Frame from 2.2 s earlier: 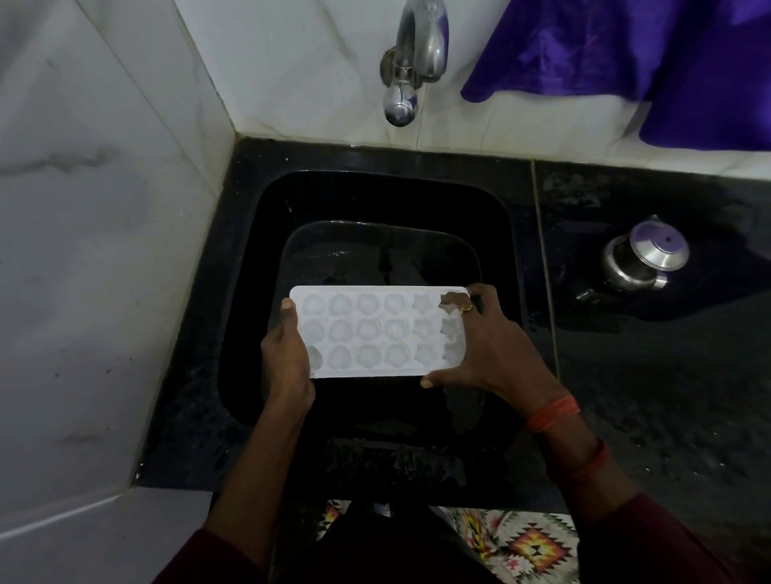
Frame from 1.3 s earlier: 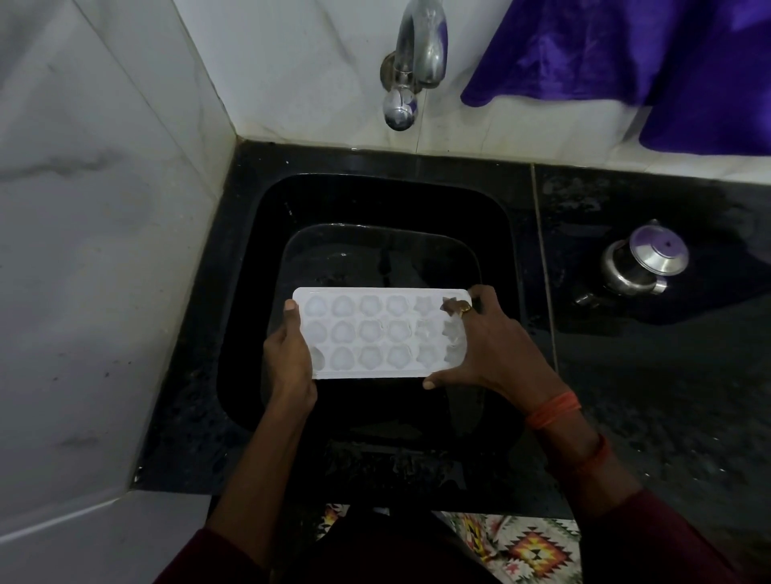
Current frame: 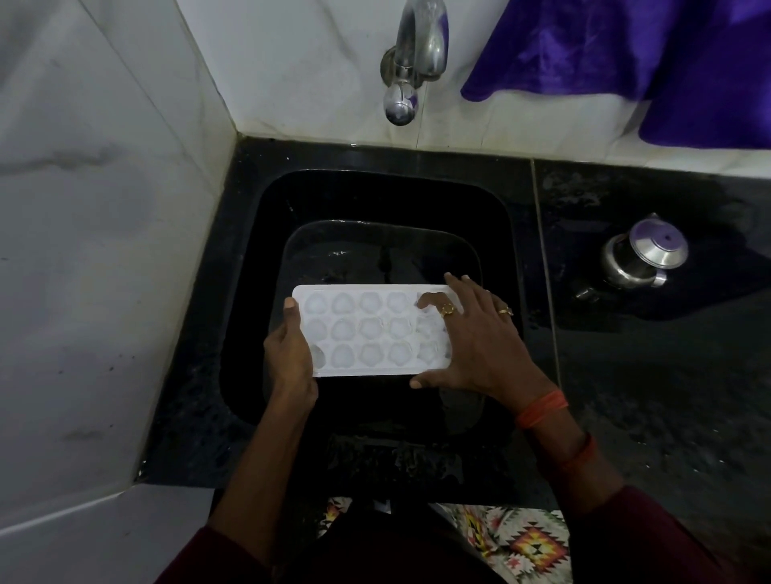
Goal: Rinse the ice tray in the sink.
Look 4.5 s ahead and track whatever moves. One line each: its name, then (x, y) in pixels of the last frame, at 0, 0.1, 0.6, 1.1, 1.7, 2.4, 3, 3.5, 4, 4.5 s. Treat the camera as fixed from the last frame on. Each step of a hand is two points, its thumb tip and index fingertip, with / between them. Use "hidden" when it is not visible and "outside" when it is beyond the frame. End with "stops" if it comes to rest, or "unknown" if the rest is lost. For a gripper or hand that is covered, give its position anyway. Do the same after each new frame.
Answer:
right hand: (407, 388)/(420, 297) (407, 390)/(421, 300) (409, 390)/(423, 303) (411, 390)/(423, 300) (414, 387)/(427, 302) (413, 386)/(426, 298) (412, 382)/(425, 320) (413, 377)/(431, 328) (411, 378)/(427, 329) (410, 382)/(423, 331)

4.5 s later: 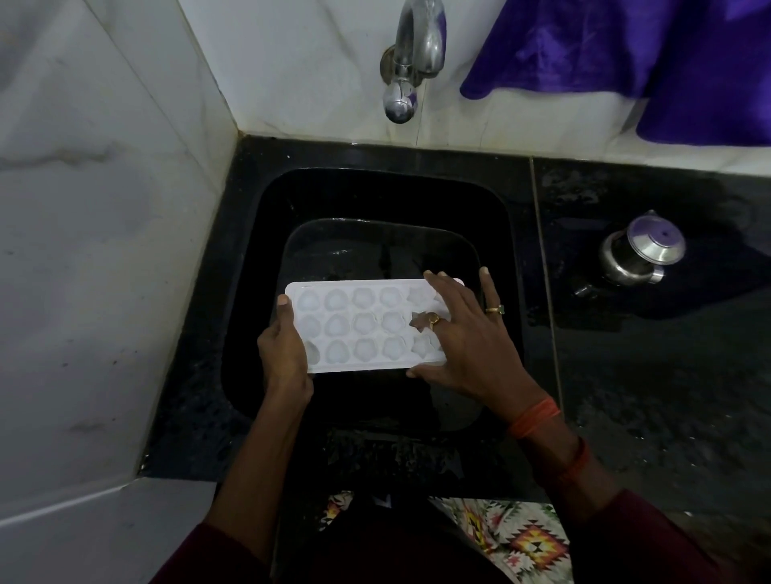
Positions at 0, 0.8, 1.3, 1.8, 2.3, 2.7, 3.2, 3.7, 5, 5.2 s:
right hand: (410, 377)/(423, 327) (410, 382)/(426, 328) (411, 385)/(428, 334) (412, 376)/(429, 322) (412, 361)/(429, 332) (412, 366)/(426, 343) (411, 367)/(426, 345) stops

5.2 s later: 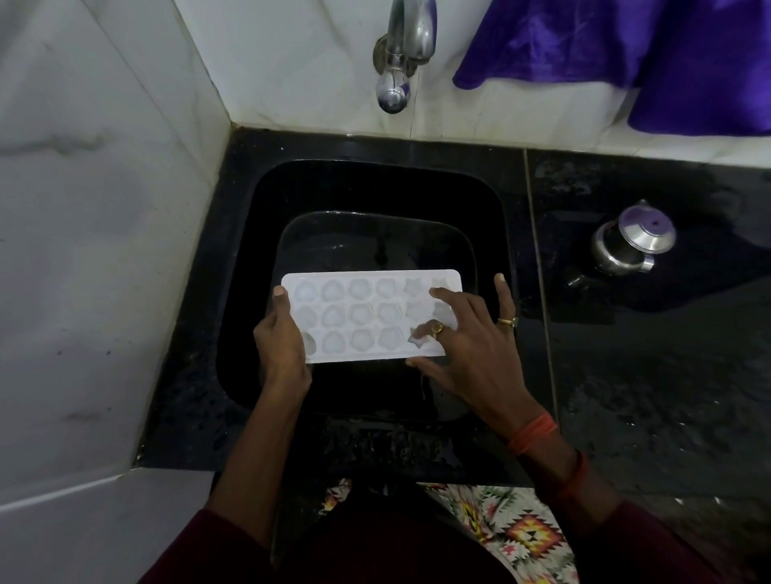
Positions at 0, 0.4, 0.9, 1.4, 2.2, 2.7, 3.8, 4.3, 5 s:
right hand: (410, 359)/(424, 334) (396, 371)/(405, 343) (390, 356)/(410, 345) (388, 359)/(401, 344) (385, 365)/(394, 347) (377, 359)/(392, 346) (386, 364)/(404, 341) (375, 349)/(405, 325) (375, 335)/(404, 319)

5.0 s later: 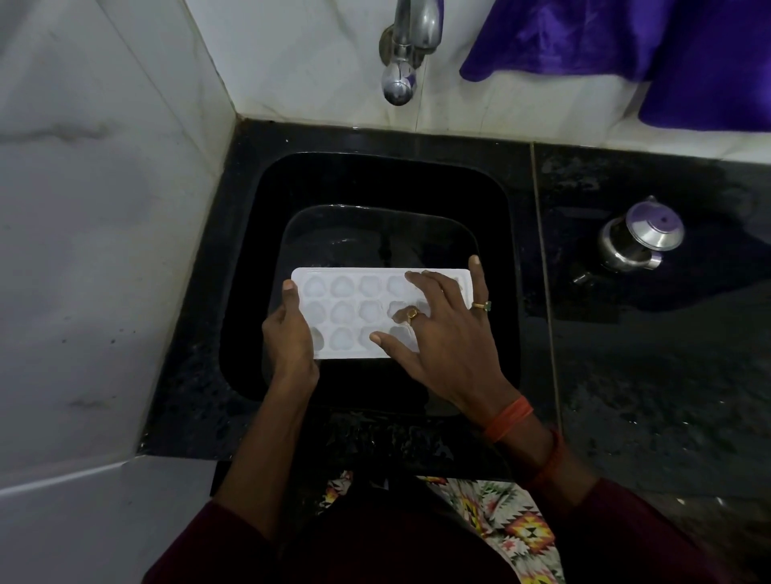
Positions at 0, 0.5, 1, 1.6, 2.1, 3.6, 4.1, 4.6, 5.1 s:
right hand: (377, 328)/(406, 312) (373, 322)/(402, 308) (368, 324)/(396, 312) (364, 318)/(391, 312) (363, 317)/(391, 309) (368, 305)/(399, 288) (368, 300)/(399, 288) (370, 293)/(400, 286) (371, 287)/(399, 286)

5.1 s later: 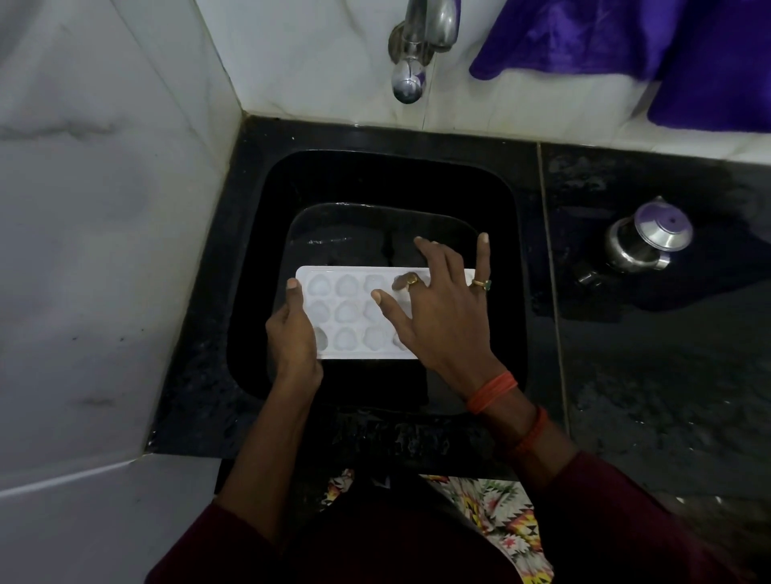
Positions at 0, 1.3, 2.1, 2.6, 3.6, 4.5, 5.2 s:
right hand: (381, 286)/(408, 286) (382, 300)/(407, 284) (360, 306)/(389, 293) (360, 306)/(390, 293) (354, 295)/(382, 284) (364, 303)/(391, 294) (355, 315)/(382, 306)

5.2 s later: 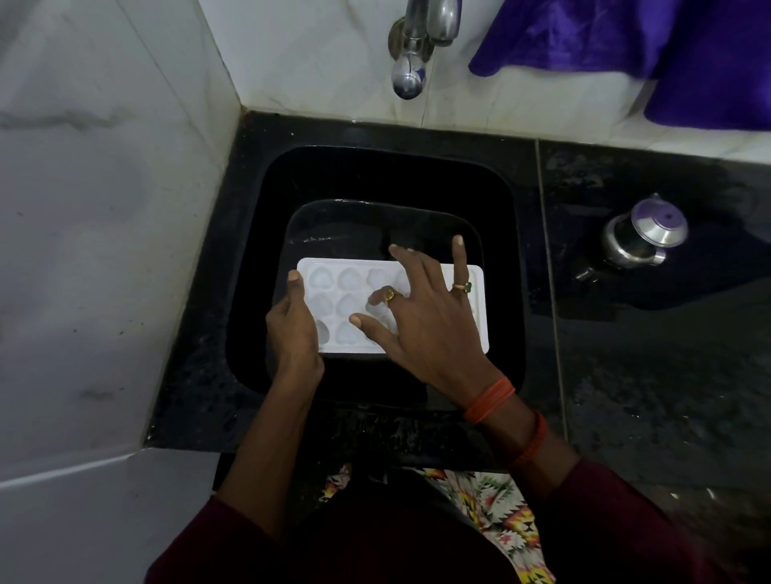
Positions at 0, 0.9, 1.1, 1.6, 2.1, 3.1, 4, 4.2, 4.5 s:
right hand: (356, 308)/(382, 299) (352, 317)/(380, 305) (351, 317)/(380, 306) (348, 321)/(378, 308) (350, 326)/(378, 310) (357, 321)/(386, 310) (348, 341)/(376, 321) (346, 346)/(374, 328) (343, 345)/(374, 330)

